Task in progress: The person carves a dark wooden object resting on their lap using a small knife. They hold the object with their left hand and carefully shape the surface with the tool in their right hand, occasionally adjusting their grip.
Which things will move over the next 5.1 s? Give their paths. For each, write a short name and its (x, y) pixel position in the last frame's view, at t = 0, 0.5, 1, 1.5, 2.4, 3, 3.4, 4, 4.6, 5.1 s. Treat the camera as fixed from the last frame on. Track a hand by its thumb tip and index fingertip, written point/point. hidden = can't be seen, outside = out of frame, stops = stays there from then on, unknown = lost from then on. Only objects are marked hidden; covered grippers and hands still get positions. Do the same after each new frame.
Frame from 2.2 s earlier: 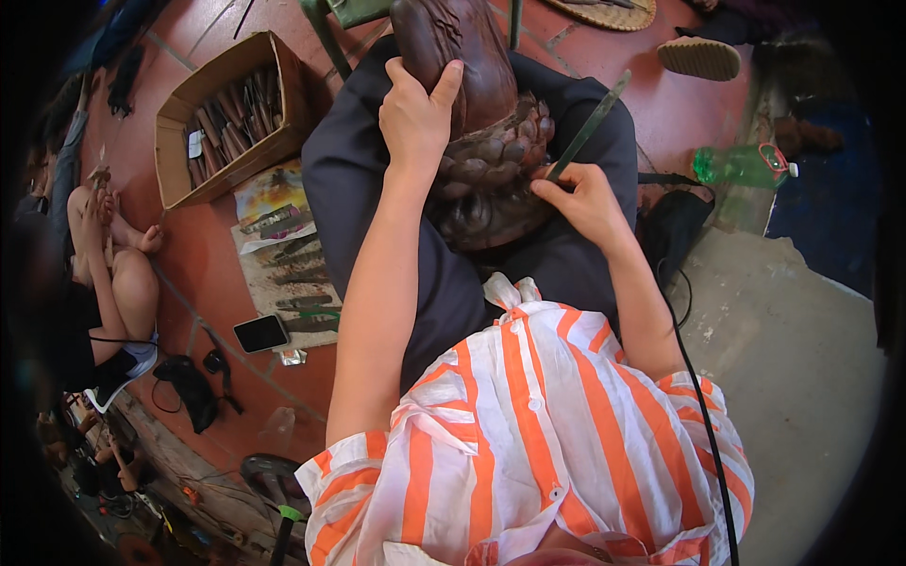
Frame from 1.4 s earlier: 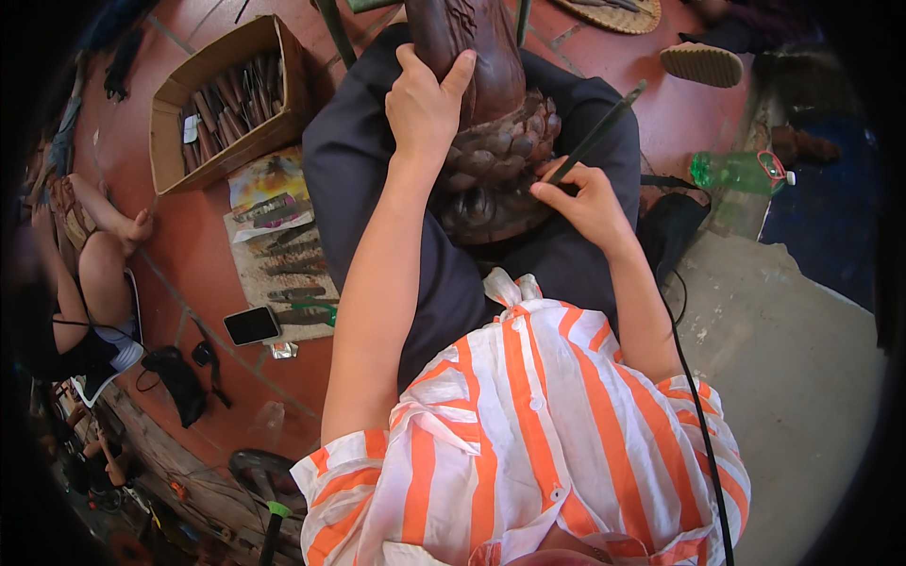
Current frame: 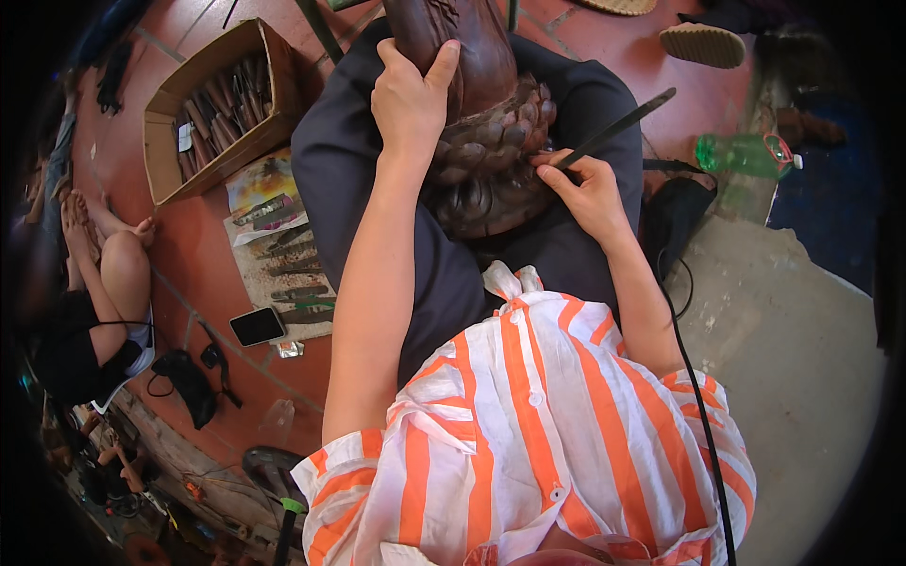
dark wooden Buddha statue: (478, 89) (478, 88) (477, 88) (478, 86) (478, 88) (475, 84) (461, 68) stops
long flat metal carving knife: (612, 132) (598, 147) (611, 137) (597, 144) (610, 140) (609, 133) (594, 142) (589, 130) stops
right hand: (539, 174)/(538, 171) (527, 192)/(531, 182) (535, 179)/(537, 171) (530, 188)/(531, 180) (531, 177)/(535, 173) (537, 170)/(538, 171) (530, 184)/(538, 183) (529, 181)/(537, 175) (525, 182)/(534, 176) (531, 177)/(535, 176)

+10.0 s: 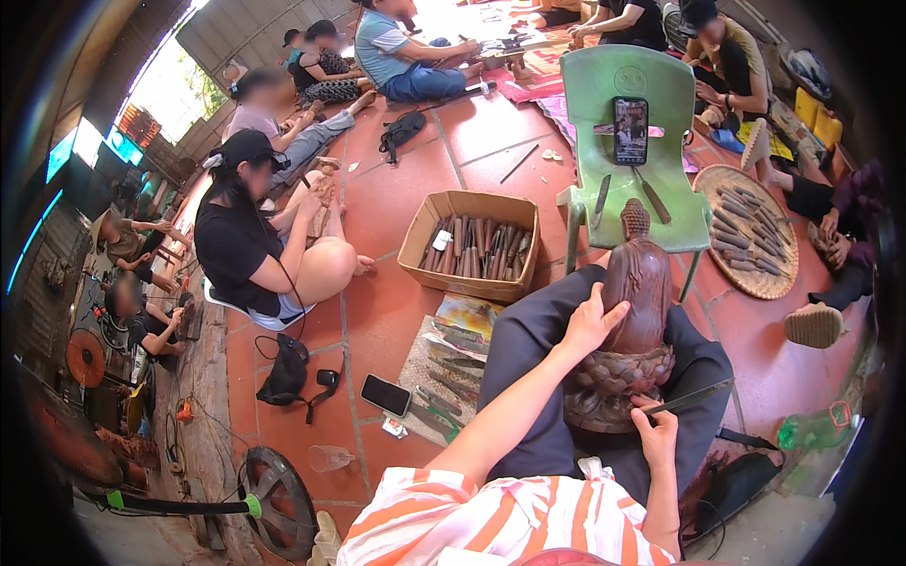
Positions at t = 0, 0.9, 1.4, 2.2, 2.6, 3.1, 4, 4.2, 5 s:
long flat metal carving knife: (687, 396) (698, 403) (698, 405) (697, 411) (697, 410) (696, 407) (696, 407) (692, 405) (720, 408)
left hand: (626, 302)/(601, 285) (632, 302)/(601, 286) (633, 302)/(605, 289) (631, 306)/(603, 289) (633, 306)/(607, 290) (632, 304)/(608, 292) (586, 215)/(575, 228) (594, 216)/(576, 222) (716, 409)/(713, 385)

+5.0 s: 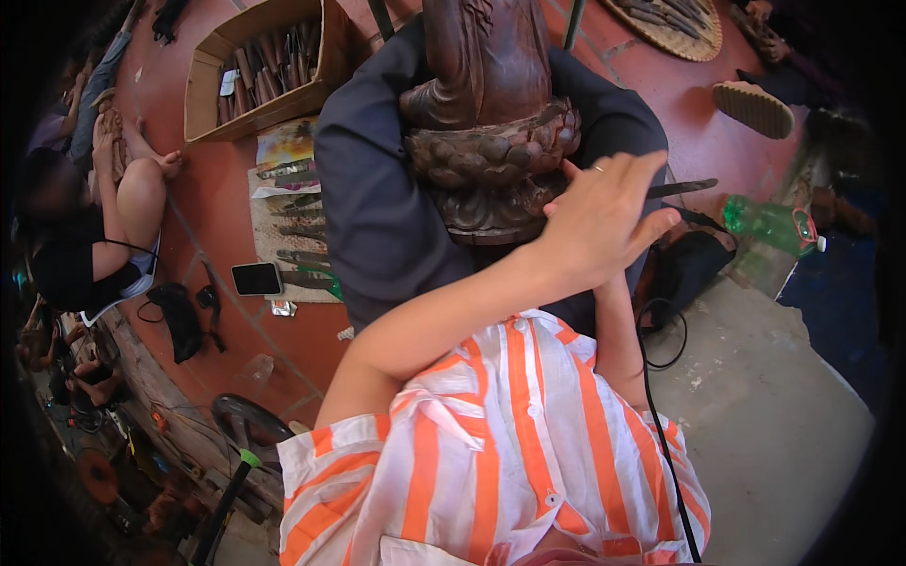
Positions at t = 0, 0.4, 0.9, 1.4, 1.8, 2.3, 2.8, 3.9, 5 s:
dark wooden Buddha statue: (490, 102) (490, 102) (490, 102) (490, 102) (490, 102) (490, 102) (480, 68) (494, 73) hidden
long flat metal carving knife: (662, 191) (641, 169) (663, 175) (653, 184) (664, 189) (667, 184) (599, 195) (581, 189) (577, 185)
left hand: (665, 204)/(653, 164) (653, 178)/(632, 177) (662, 181)/(636, 178) (657, 195)/(636, 195) (660, 197)/(642, 195) (657, 191)/(642, 192) (478, 124)/(433, 87) (475, 118)/(444, 88) unknown
right hand: (548, 211)/(554, 193) (522, 213)/(534, 198) (529, 213)/(536, 190) (523, 213)/(530, 199) (524, 216)/(532, 192) (533, 219)/(540, 199) (521, 209)/(532, 209) (517, 197)/(528, 196) (512, 197)/(523, 197)

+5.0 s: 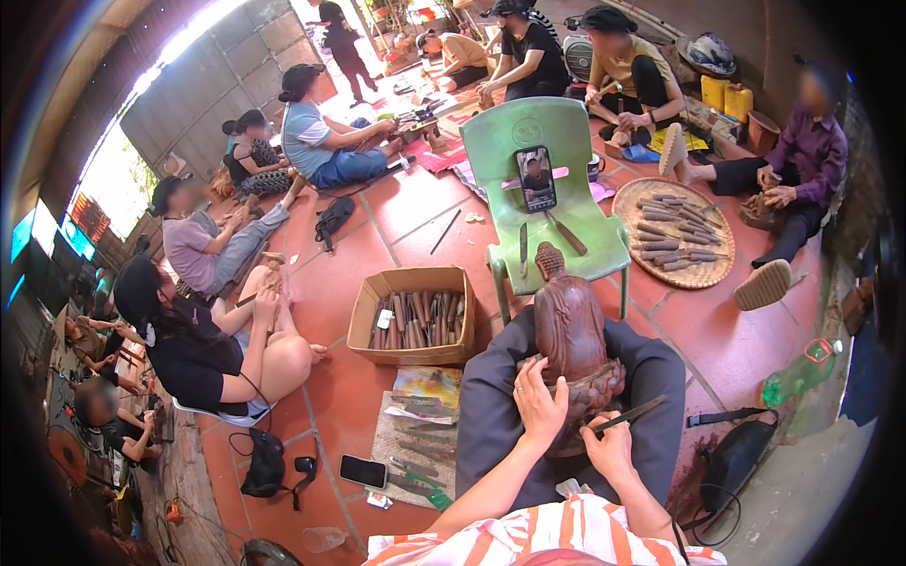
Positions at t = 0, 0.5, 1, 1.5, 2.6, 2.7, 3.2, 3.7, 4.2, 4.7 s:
dark wooden Buddha statue: hidden (575, 346) (577, 346) (577, 355) (574, 365) stops
long flat metal carving knife: (628, 415) (633, 411) (642, 412) (639, 421) (652, 410) (659, 402) (649, 407) (656, 407) (650, 406) (652, 392)

